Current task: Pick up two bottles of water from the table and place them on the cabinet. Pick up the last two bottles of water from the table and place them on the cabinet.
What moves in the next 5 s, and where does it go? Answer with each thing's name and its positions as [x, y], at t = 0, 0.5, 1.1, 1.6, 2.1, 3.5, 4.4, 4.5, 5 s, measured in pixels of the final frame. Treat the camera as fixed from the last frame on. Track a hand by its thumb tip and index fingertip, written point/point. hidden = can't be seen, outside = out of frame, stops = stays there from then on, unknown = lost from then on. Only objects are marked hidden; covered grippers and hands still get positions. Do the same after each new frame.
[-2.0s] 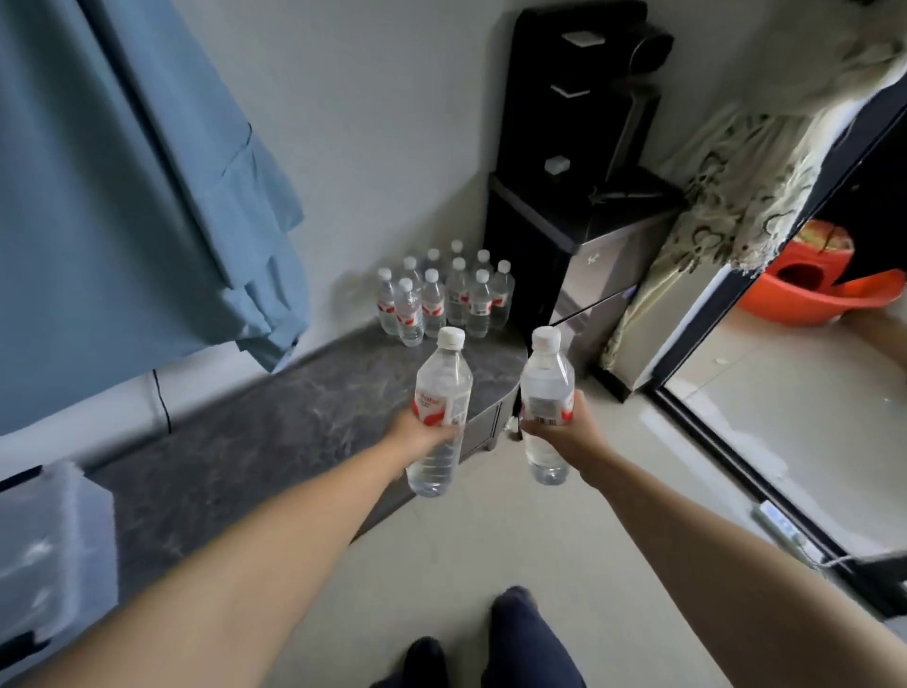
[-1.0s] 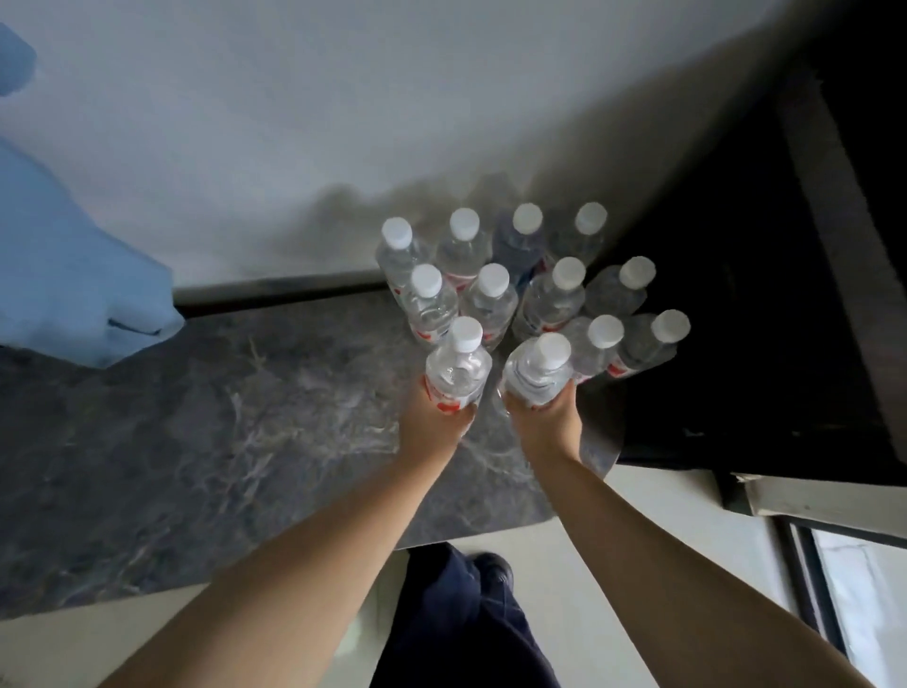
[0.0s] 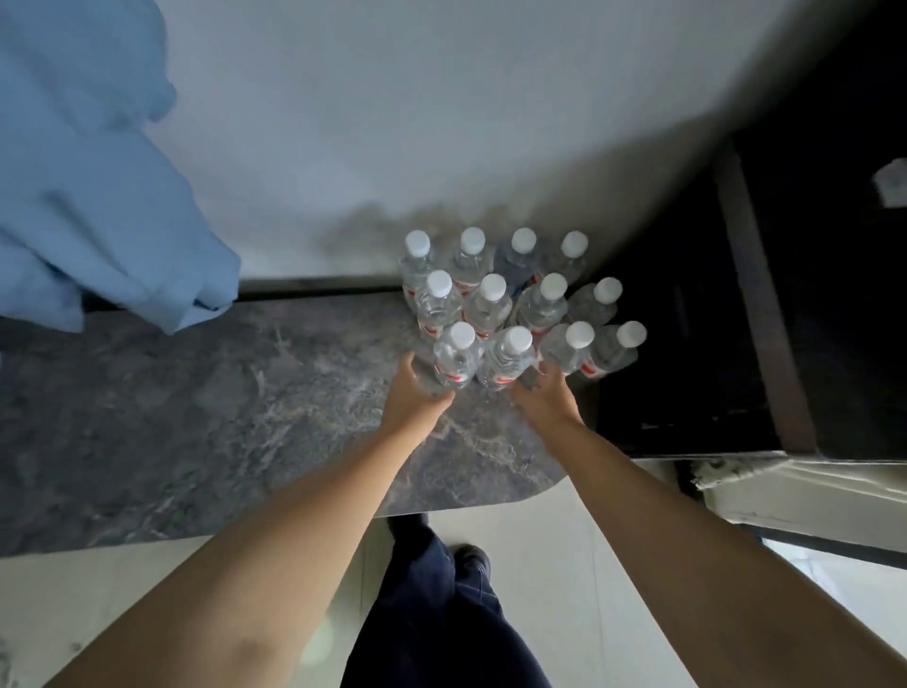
left hand: [455, 391]/[413, 353] [323, 435]/[300, 409] outside unknown
right hand: [496, 379]/[523, 365] [429, 422]/[436, 391] outside unknown

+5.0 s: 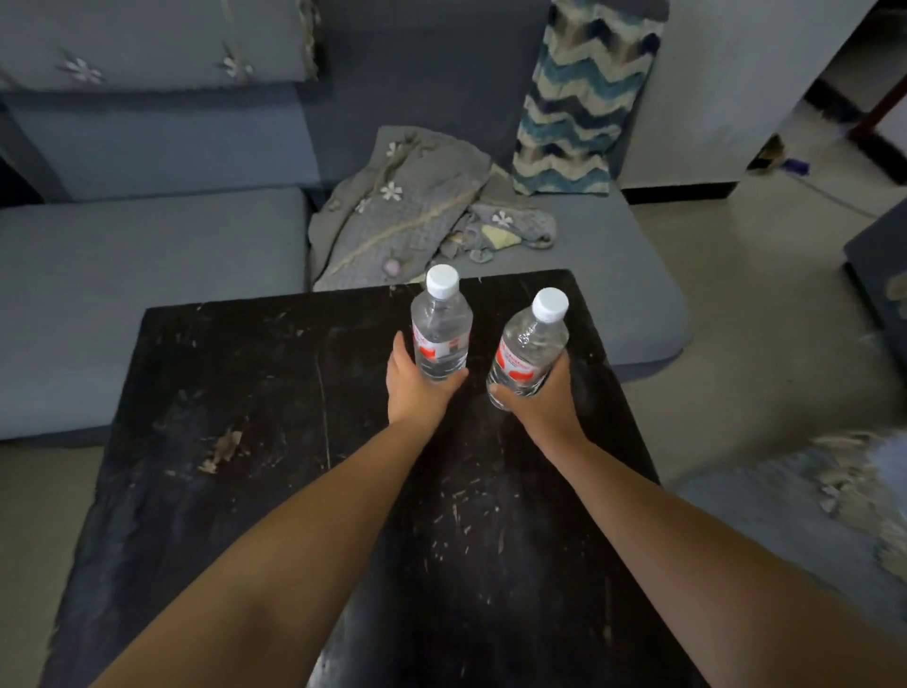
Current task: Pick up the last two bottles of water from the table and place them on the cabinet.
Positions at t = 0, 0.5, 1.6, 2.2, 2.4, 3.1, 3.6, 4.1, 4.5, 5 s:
clear water bottle with red label: [441, 328] [442, 330] outside hidden hidden hidden hidden hidden hidden hidden
clear water bottle with red label: [526, 352] [526, 353] outside hidden hidden hidden hidden hidden hidden hidden
left hand: [467, 372]/[401, 329] [468, 361]/[431, 330] outside unknown
right hand: [490, 390]/[543, 338] [496, 371]/[539, 337] outside unknown

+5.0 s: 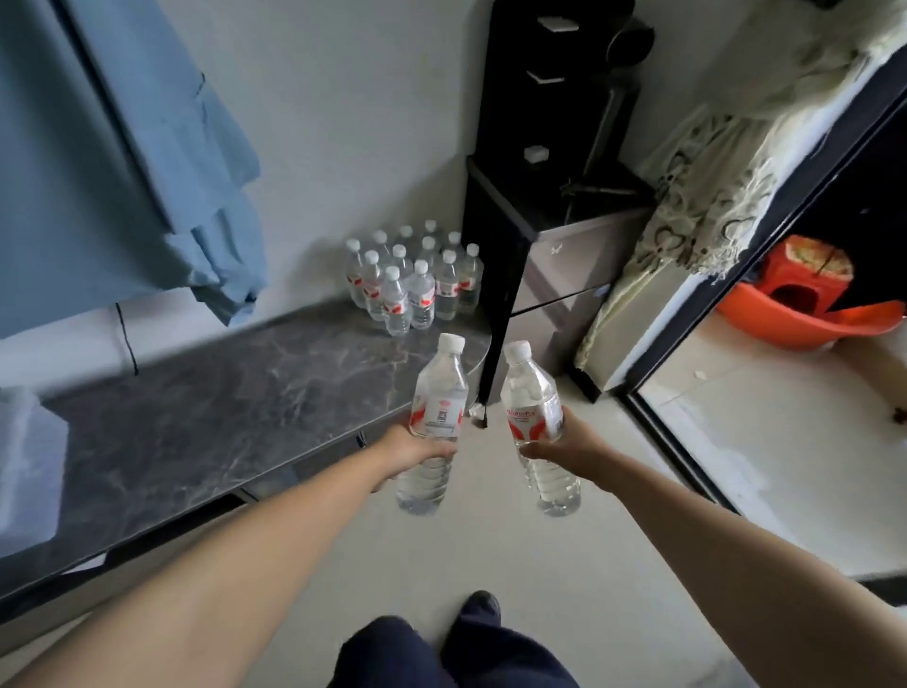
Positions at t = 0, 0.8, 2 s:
clear water bottle with red label: [434, 424] [444, 311] [443, 322]
clear water bottle with red label: [539, 428] [493, 299] [474, 310]
left hand: [458, 450]/[448, 437] [465, 316]/[446, 323] [459, 329]/[428, 324]
right hand: [522, 453]/[521, 423] [485, 313]/[488, 302] [462, 319]/[474, 310]

